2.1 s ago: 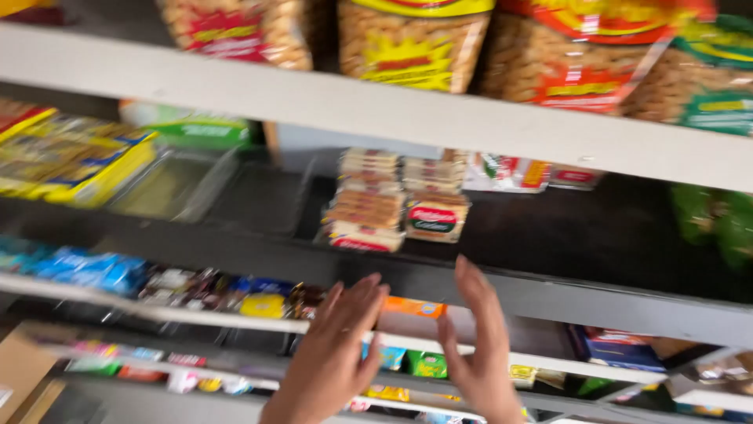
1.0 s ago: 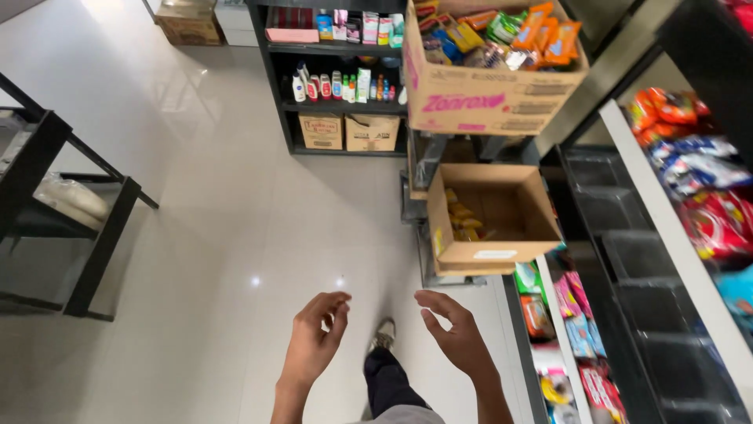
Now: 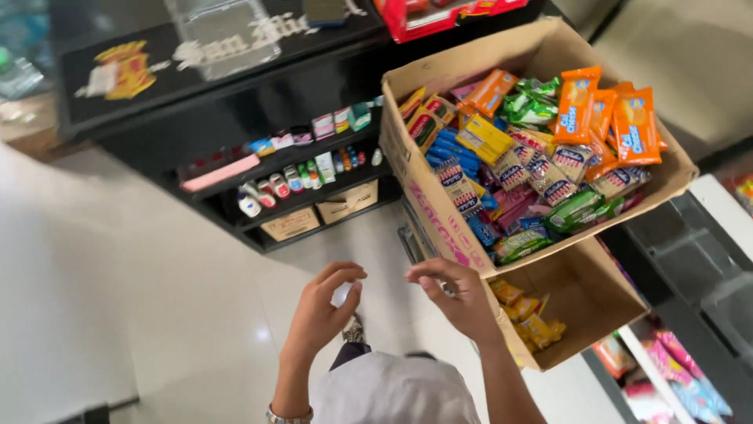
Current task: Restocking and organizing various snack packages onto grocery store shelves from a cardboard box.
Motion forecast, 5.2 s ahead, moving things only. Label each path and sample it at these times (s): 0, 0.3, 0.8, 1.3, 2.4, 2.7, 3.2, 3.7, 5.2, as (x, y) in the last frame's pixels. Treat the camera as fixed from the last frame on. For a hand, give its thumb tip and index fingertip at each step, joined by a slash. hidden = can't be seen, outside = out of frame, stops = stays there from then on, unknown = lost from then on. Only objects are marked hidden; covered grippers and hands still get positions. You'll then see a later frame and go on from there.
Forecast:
SkyFlakes cracker packet: (456, 186) (456, 186) (444, 239) hidden (446, 213) (444, 211) (446, 206) (442, 208) (445, 190)
SkyFlakes cracker packet: (618, 180) (618, 180) (618, 180) (618, 180) (618, 180) (618, 180) (618, 180) (577, 194) (515, 152)
left hand: (358, 285)/(363, 275) (377, 207)/(386, 200) (434, 224)/(452, 217) (438, 218)/(452, 214) (428, 199)/(459, 194) (427, 201)/(457, 196) (431, 195)/(460, 184) (426, 197)/(453, 191) (431, 192)/(448, 165)
right hand: (421, 279)/(413, 274) (494, 234)/(486, 226) (464, 246)/(482, 235) (479, 214)/(500, 198) (468, 210)/(479, 205) (498, 195)/(518, 192) (495, 219)/(517, 206) (555, 211)/(614, 212) (512, 205)/(550, 180)

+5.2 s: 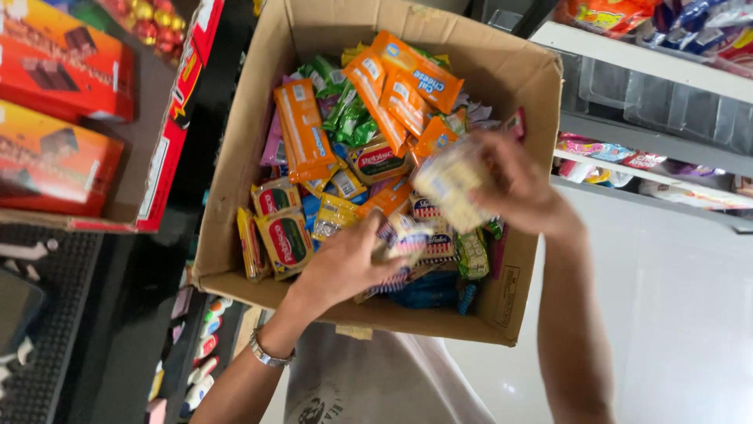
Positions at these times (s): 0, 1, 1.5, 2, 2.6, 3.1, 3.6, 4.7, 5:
clear plastic tray: hidden outside outside outside outside outside outside (327, 350) (384, 324)
SkyFlakes cracker packet: (402, 241) (140, 418) outside outside outside outside outside (376, 373) (386, 385)
SkyFlakes cracker packet: (453, 185) (234, 270) outside outside outside outside outside (361, 409) (387, 400)
SkyFlakes cracker packet: hidden outside outside outside outside outside outside outside (464, 256)
left hand: (403, 268)/(381, 221) outside outside outside outside outside outside (333, 362)/(343, 339) (356, 386)/(361, 355)
right hand: (471, 197)/(473, 140) (277, 235)/(246, 216) outside outside outside outside outside (394, 395)/(393, 362) (467, 259)/(485, 214)

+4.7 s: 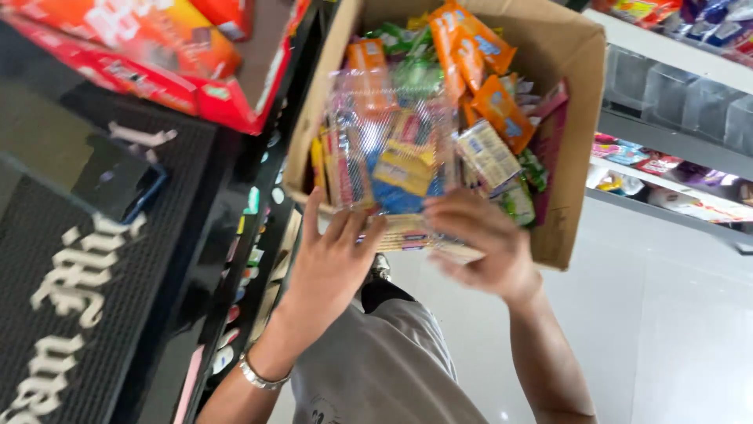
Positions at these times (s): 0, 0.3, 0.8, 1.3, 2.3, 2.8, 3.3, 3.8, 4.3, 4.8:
clear plastic tray: (392, 153) (425, 176) (416, 176) (423, 179) (410, 162) (366, 151) (369, 164) (375, 161) stops
SkyFlakes cracker packet: (406, 241) (409, 266) (407, 259) (409, 263) (409, 254) (367, 219) (371, 234) (374, 231) (373, 223) (377, 225)
SkyFlakes cracker packet: (406, 227) (409, 253) (407, 248) (409, 254) (409, 244) (368, 210) (372, 225) (376, 221) stops
SkyFlakes cracker packet: (488, 155) (481, 163) (505, 187) (454, 192) (421, 225) (371, 196) (375, 211) stops
SkyFlakes cracker packet: hidden hidden hidden hidden (461, 184) (461, 184) (460, 206) (446, 179) (383, 167) (376, 187)
left hand: (365, 241)/(377, 216) (381, 270)/(389, 239) (374, 260)/(386, 235) (375, 263)/(396, 238) (377, 252)/(395, 219) (341, 202)/(350, 178) (355, 231)/(366, 198) (352, 233)/(361, 188) (358, 223)/(354, 149) (358, 219)/(365, 151)
right hand: (419, 263)/(425, 223) (481, 190)/(502, 148) (514, 195)/(491, 173) (461, 200)/(487, 157) (438, 244)/(434, 217) (384, 215)/(369, 184) (480, 214)/(449, 180) (474, 193)/(474, 175) (394, 172)/(396, 161) (385, 189)/(380, 170)

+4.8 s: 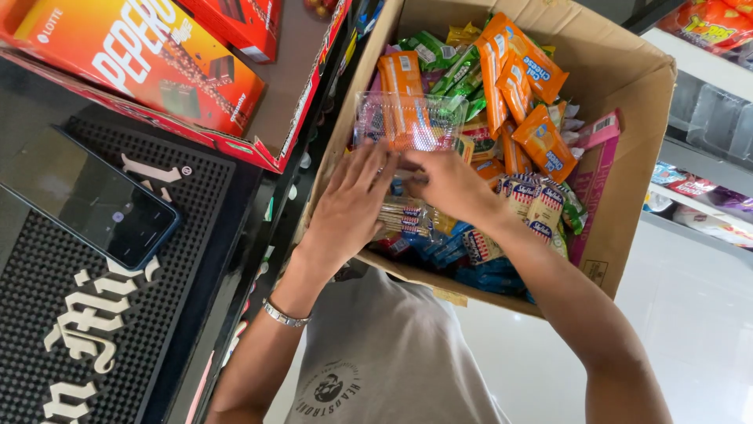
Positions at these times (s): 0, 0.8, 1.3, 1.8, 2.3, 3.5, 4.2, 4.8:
clear plastic tray: (404, 165) (393, 167) (398, 170) (400, 177) (387, 173) (390, 181) (377, 175) (374, 184)
SkyFlakes cracker packet: (398, 228) (393, 226) (393, 228) (397, 231) (390, 231) (388, 232) (383, 225) (378, 238)
SkyFlakes cracker packet: (399, 219) (396, 217) (395, 220) (399, 223) (391, 222) (390, 224) (384, 217) (379, 229)
SkyFlakes cracker packet: (400, 210) (398, 207) (396, 210) (401, 214) (394, 213) (391, 216) (385, 208) (380, 220)
SkyFlakes cracker packet: (400, 188) (404, 196) (400, 197) (406, 204) (399, 202) (392, 205) (392, 197) (384, 210)
SkyFlakes cracker packet: (544, 212) (535, 243) (435, 154) (407, 194) (401, 194) (392, 196) (395, 188) (386, 201)
SkyFlakes cracker packet: (518, 194) (518, 194) (518, 194) (518, 194) (509, 210) (387, 182) (396, 179) (386, 193)
SkyFlakes cracker packet: hidden hidden hidden hidden hidden (527, 195) (504, 213) (382, 184)
left hand: (377, 219)/(390, 149) (374, 226)/(385, 186) (376, 229)/(376, 153) (379, 226)/(397, 179) (369, 225)/(390, 188) (368, 224)/(370, 160) (362, 222)/(383, 172) (362, 227)/(356, 154)
right hand: (407, 187)/(402, 166) (545, 221)/(550, 211) (477, 165)/(465, 134) (423, 202)/(415, 181) (513, 230)/(503, 179) (390, 197)/(384, 176) (522, 204)/(512, 187) (375, 183)/(376, 178)

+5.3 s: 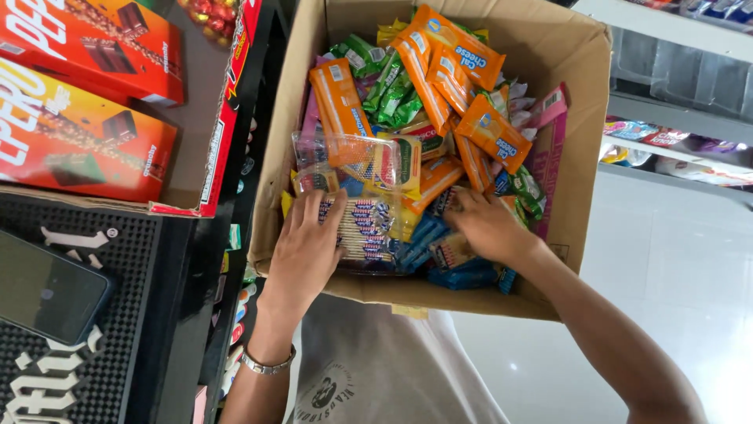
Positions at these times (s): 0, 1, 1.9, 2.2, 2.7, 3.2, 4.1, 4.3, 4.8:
clear plastic tray: (347, 200) (355, 198) (355, 205) (351, 212) (354, 207) (351, 209) (352, 216) (349, 214) (340, 220)
SkyFlakes cracker packet: (359, 256) (360, 261) (357, 270) (358, 275) (361, 272) (357, 272) hidden hidden (336, 284)
SkyFlakes cracker packet: (359, 247) (362, 250) (358, 259) (359, 265) (361, 263) (358, 263) hidden hidden (337, 274)
SkyFlakes cracker packet: (360, 238) (363, 241) (359, 250) (360, 256) (364, 254) (359, 254) hidden hidden (338, 265)
SkyFlakes cracker packet: (360, 230) (364, 231) (360, 240) (361, 247) (365, 245) (360, 244) hidden hidden (340, 256)
SkyFlakes cracker packet: (361, 221) (364, 222) (359, 231) (362, 238) (366, 234) (360, 235) hidden hidden (341, 246)
SkyFlakes cracker packet: (361, 213) (366, 213) (360, 221) (362, 228) (368, 224) (361, 226) hidden hidden (341, 236)
SkyFlakes cracker packet: (361, 204) (366, 203) (360, 213) (363, 220) (369, 214) (361, 217) hidden hidden (343, 227)
SkyFlakes cracker packet: (453, 250) (363, 194) (359, 205) (362, 213) (370, 203) (360, 206) hidden hidden (343, 218)
SkyFlakes cracker packet: (445, 203) (455, 200) (352, 179) (362, 195) (370, 191) (359, 194) hidden hidden (344, 209)
SkyFlakes cracker packet: hidden hidden hidden hidden hidden (450, 186) hidden hidden (345, 201)
SkyFlakes cracker packet: hidden (481, 237) (481, 237) (481, 237) (481, 237) (481, 237) (489, 217) (470, 246) (362, 185)
left hand: (340, 248)/(343, 191) (346, 246)/(352, 186) (343, 224)/(314, 175) (337, 212)/(354, 183) (350, 205)/(344, 175) (343, 204)/(333, 166) (402, 209)/(389, 174) (403, 212)/(400, 178) (331, 191)/(331, 168)
right hand: (469, 238)/(453, 214) (453, 207)/(454, 193) (377, 191)/(381, 171) (381, 218)/(376, 182) (459, 205)/(460, 184) (452, 198)/(463, 171) (467, 254)/(454, 230) (468, 259)/(464, 227) (393, 186)/(399, 159)

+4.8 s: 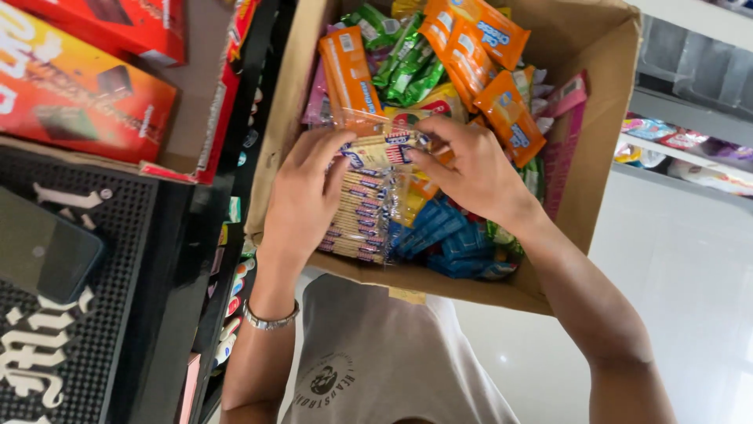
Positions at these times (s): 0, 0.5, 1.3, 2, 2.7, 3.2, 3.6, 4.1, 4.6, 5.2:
clear plastic tray: (356, 188) (351, 190) (356, 149) (356, 149) (356, 149) (356, 149) (356, 149) (356, 172) (356, 168) (400, 123)
SkyFlakes cracker packet: (351, 253) (348, 256) (343, 209) (343, 209) (343, 209) (343, 209) (343, 209) (354, 233) (352, 234) (394, 194)
SkyFlakes cracker packet: (352, 244) (348, 244) (343, 200) (343, 200) (343, 200) (343, 200) (343, 200) (353, 224) (351, 224) (393, 184)
SkyFlakes cracker packet: (353, 234) (349, 233) (343, 191) (343, 191) (343, 191) (343, 191) (343, 191) (352, 214) (351, 213) (393, 171)
SkyFlakes cracker packet: (355, 225) (349, 224) (344, 182) (344, 182) (344, 182) (344, 182) (344, 182) (352, 203) (352, 202) (393, 159)
SkyFlakes cracker packet: (356, 214) (350, 213) (346, 173) (346, 173) (346, 173) (346, 173) (346, 173) (353, 193) (352, 191) (393, 148)
SkyFlakes cracker packet: (358, 205) (351, 203) (348, 164) (348, 164) (348, 164) (348, 164) (348, 164) (353, 183) (352, 181) (393, 136)
SkyFlakes cracker packet: (359, 196) (352, 194) (351, 154) (351, 154) (351, 154) (351, 154) (351, 154) (349, 174) (351, 170) (393, 126)
SkyFlakes cracker packet: (360, 186) (354, 184) (353, 145) (353, 145) (353, 145) (353, 145) (353, 145) (351, 163) (352, 159) (393, 115)
SkyFlakes cracker packet: (361, 177) (354, 175) (356, 135) (356, 135) (356, 135) (356, 135) (356, 135) (351, 153) (353, 148) (393, 101)
SkyFlakes cracker packet: (362, 168) (354, 166) (359, 126) (359, 126) (359, 126) (359, 126) (359, 126) (353, 143) (354, 139) (393, 89)
SkyFlakes cracker packet: (382, 150) (355, 155) (363, 117) (363, 117) (363, 117) (363, 117) (363, 117) (351, 135) (353, 129) (393, 74)
orange Cal Cheese packet: (509, 117) (509, 117) (509, 117) (509, 117) (509, 117) (528, 78) (536, 118) stops
left hand: (348, 159)/(350, 133) (319, 159)/(332, 150) (452, 206)/(470, 184) (439, 205)/(440, 203) (420, 205)/(422, 183) (442, 188)/(454, 166) (473, 217)/(474, 204) (290, 186)/(275, 151) (285, 180)/(289, 151) (340, 130)/(333, 113)
right hand: (412, 156)/(420, 128) (387, 181)/(382, 160) (483, 232)/(467, 204) (488, 152)/(490, 148) (457, 165)/(422, 137) (533, 82)/(525, 69) (534, 99)/(524, 93) (409, 195)/(411, 199) (412, 179)/(407, 180) (458, 113)/(458, 120)

